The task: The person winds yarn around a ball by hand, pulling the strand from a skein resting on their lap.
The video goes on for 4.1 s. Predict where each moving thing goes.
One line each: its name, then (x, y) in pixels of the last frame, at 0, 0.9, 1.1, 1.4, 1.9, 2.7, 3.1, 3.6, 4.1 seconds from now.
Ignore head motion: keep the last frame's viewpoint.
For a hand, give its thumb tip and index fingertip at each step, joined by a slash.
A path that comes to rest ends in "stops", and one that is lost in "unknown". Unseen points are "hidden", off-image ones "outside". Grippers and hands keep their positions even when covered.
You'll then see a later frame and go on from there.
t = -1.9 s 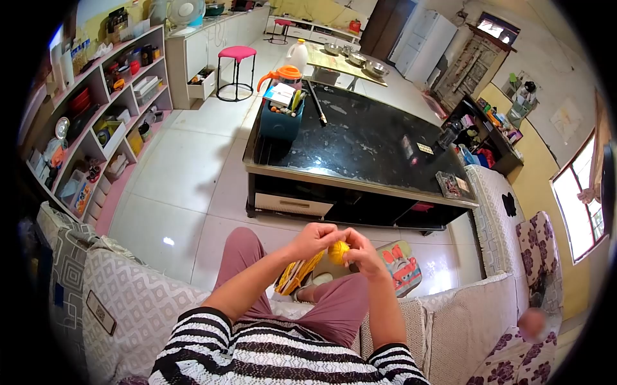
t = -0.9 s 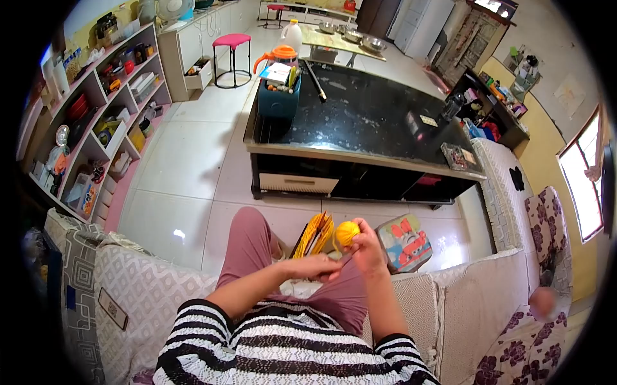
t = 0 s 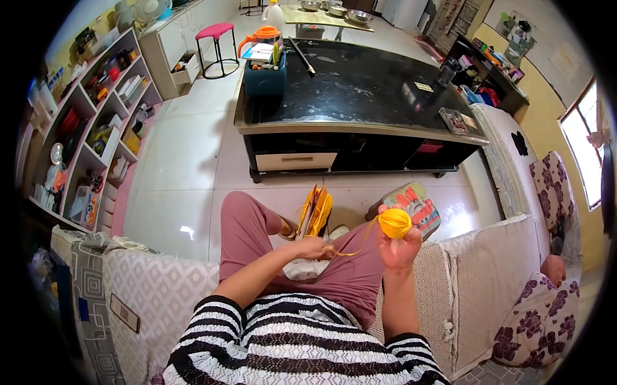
yellow yarn ball: (394, 223) (387, 220) (353, 223) (337, 243) (340, 255) (334, 245) (345, 225) (346, 212) (342, 212)
left hand: (333, 251)/(323, 256) (286, 156)/(287, 139) (310, 223)/(325, 183) (331, 261)/(346, 223) (333, 261)/(348, 237) (333, 238)/(329, 246) (333, 239)/(329, 246) (332, 203)/(331, 211) (333, 196)/(331, 203)
right hand: (411, 230)/(396, 207) (402, 232)/(395, 204) (360, 236)/(369, 211) (340, 253)/(347, 231) (344, 263)/(349, 243) (333, 252)/(335, 235) (348, 229)/(353, 218) (354, 220)/(350, 203) (349, 216)/(349, 202)

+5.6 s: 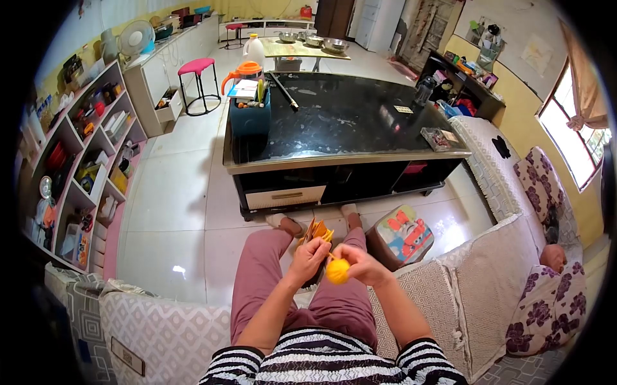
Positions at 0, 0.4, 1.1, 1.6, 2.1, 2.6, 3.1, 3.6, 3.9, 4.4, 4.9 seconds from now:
yellow yarn ball: (337, 270) (342, 245) (342, 254) (346, 229) (333, 246) (338, 236) (338, 232) (329, 264) (333, 247) (330, 267) (335, 255)
left hand: (327, 243)/(327, 251) (347, 228)/(340, 233) (327, 218)/(321, 227) (330, 232)/(336, 209) (328, 241)/(326, 247) (333, 260)/(328, 265) (331, 257)/(326, 264) (308, 240)/(309, 238) (316, 241)/(329, 240) (322, 243)/(321, 253) (330, 255)/(327, 261)
right hand: (345, 273)/(337, 258) (347, 248)/(349, 233) (350, 262)/(339, 239) (360, 231)/(352, 215) (331, 252)/(334, 238) (336, 240)/(344, 229) (339, 233)/(343, 219) (335, 269)/(327, 253) (339, 246)/(336, 235) (337, 270)/(329, 256) (336, 260)/(339, 245)

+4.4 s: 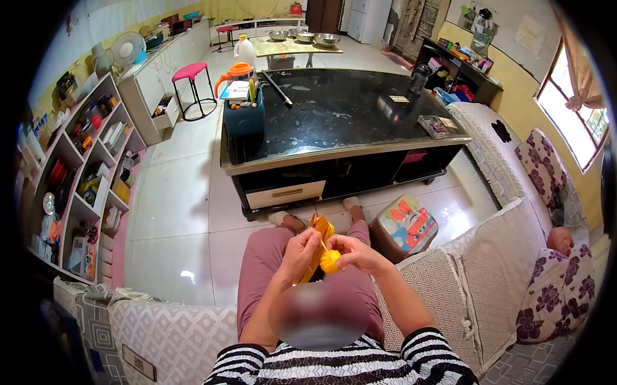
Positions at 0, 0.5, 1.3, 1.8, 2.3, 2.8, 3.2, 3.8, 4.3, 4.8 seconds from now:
yellow yarn ball: (330, 261) (335, 249) (332, 266) (328, 272) (337, 239) (340, 240) (345, 239) (338, 257) (343, 242) (351, 224)
left hand: (320, 237)/(320, 247) (329, 249)/(327, 256) (314, 232)/(314, 244) (296, 227)/(301, 237) (327, 247)/(339, 252) (337, 259)/(332, 271) (329, 247)/(330, 257) (315, 237)/(317, 230) (338, 258)/(336, 268) (342, 258)/(337, 268)
right hand: (337, 264)/(328, 251) (336, 254)/(339, 239) (335, 272)/(327, 253) (333, 275)/(327, 260) (343, 240)/(341, 227) (342, 241)/(346, 229) (354, 240)/(349, 226) (347, 262)/(337, 245) (343, 245)/(349, 232) (350, 230)/(355, 215)

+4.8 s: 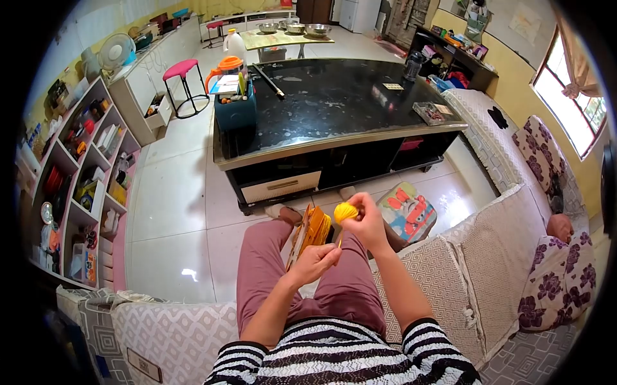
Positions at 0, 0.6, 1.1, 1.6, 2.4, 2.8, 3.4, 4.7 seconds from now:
yellow yarn ball: (346, 215) (330, 253) (330, 244) (334, 237) (333, 238) (338, 226) (338, 228) (340, 222)
left hand: (338, 251)/(334, 261) (322, 238)/(321, 246) (318, 238)/(317, 251) (323, 244)/(323, 244) (334, 257)/(330, 261) (336, 249)/(334, 254) stops
right hand: (346, 221)/(350, 205) (335, 260)/(331, 242) (331, 250)/(332, 234) (348, 241)/(336, 221) (331, 244)/(329, 229) (345, 230)/(340, 215) (340, 233)/(343, 215) (343, 230)/(345, 213)

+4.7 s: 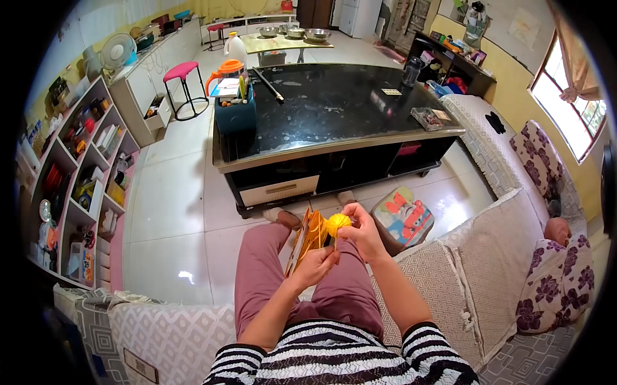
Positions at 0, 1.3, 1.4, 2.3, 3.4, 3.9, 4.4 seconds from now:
yellow yarn ball: (338, 225) (351, 221) (338, 236) (346, 228) (349, 225) (343, 229) (349, 220)
left hand: (334, 251)/(333, 258) (348, 227)/(342, 232) (348, 208)/(342, 214) (326, 221)/(331, 215) (336, 238)/(335, 244) (347, 245)/(340, 244) (337, 230)/(333, 234)
right hand: (342, 233)/(344, 216) (346, 230)/(350, 212) (342, 244)/(339, 223) (352, 233)/(353, 215) (354, 229)/(353, 213) (342, 234)/(345, 219) (349, 225)/(356, 209)

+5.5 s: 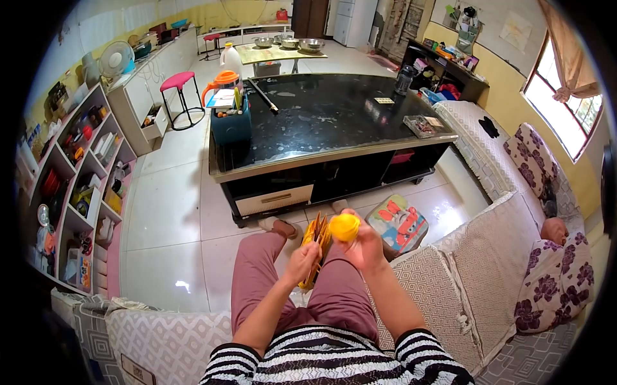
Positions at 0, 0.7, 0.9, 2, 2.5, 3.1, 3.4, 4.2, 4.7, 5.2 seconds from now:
yellow yarn ball: (344, 227) (339, 228) (336, 230) (349, 224) (358, 210) (357, 206) (331, 240) (329, 247) (346, 216) (340, 233)
left hand: (316, 245)/(319, 257) (327, 229)/(330, 237) (326, 232)/(330, 237) (342, 241)/(343, 250) (344, 233)/(338, 240) (335, 251)/(331, 258) (311, 212)/(310, 224) (324, 219)/(325, 225) (339, 252)/(336, 261) (328, 222)/(332, 226)
right hand: (359, 226)/(346, 213) (348, 232)/(345, 215) (343, 233)/(342, 217) (356, 231)/(358, 212) (358, 217)/(368, 202) (360, 211)/(365, 197) (335, 246)/(335, 229) (333, 251)/(330, 235) (344, 221)/(353, 210) (347, 239)/(349, 221)

